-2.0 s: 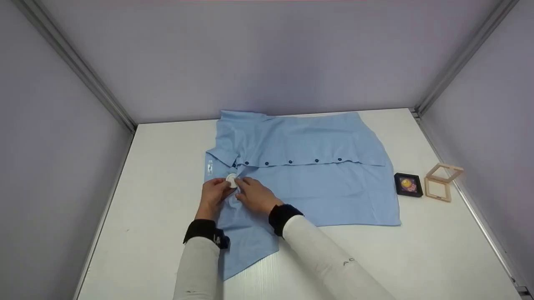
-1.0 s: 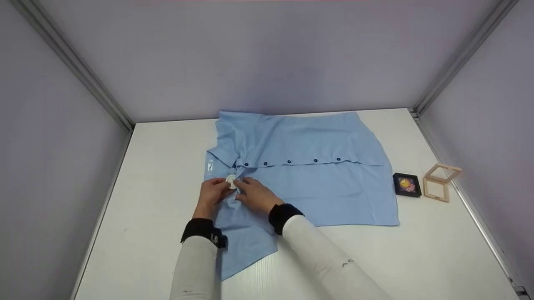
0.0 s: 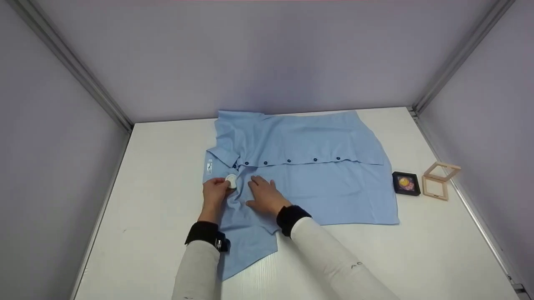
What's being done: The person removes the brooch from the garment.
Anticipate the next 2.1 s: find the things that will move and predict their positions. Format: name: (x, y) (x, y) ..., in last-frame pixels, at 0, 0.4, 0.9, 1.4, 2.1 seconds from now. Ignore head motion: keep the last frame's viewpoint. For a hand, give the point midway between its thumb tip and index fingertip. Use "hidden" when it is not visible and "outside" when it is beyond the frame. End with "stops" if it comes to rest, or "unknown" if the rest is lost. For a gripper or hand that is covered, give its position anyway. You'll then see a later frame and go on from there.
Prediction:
round green brooch with white back: (231, 181) (228, 184) (229, 186) (227, 191) (215, 187)
left hand: (227, 182) (224, 184) (228, 187) (222, 191) (209, 188)

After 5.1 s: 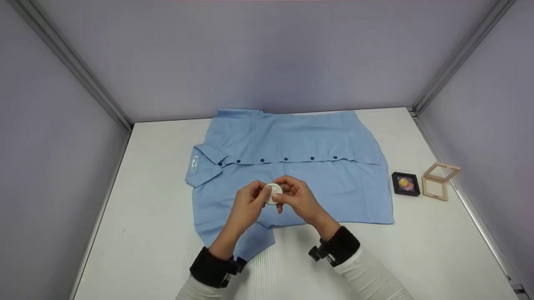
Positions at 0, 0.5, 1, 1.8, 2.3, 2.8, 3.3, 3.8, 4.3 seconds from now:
round green brooch with white back: (273, 193) (274, 194) (274, 194) (268, 193) (269, 194) (274, 189) (282, 190) (312, 187) (351, 184)
left hand: (270, 190) (270, 190) (270, 190) (264, 191) (261, 196) (265, 195) (267, 195) (256, 200) (246, 204)
right hand: (270, 192) (271, 192) (270, 192) (270, 194) (270, 194) (274, 190) (282, 191) (311, 187) (347, 185)

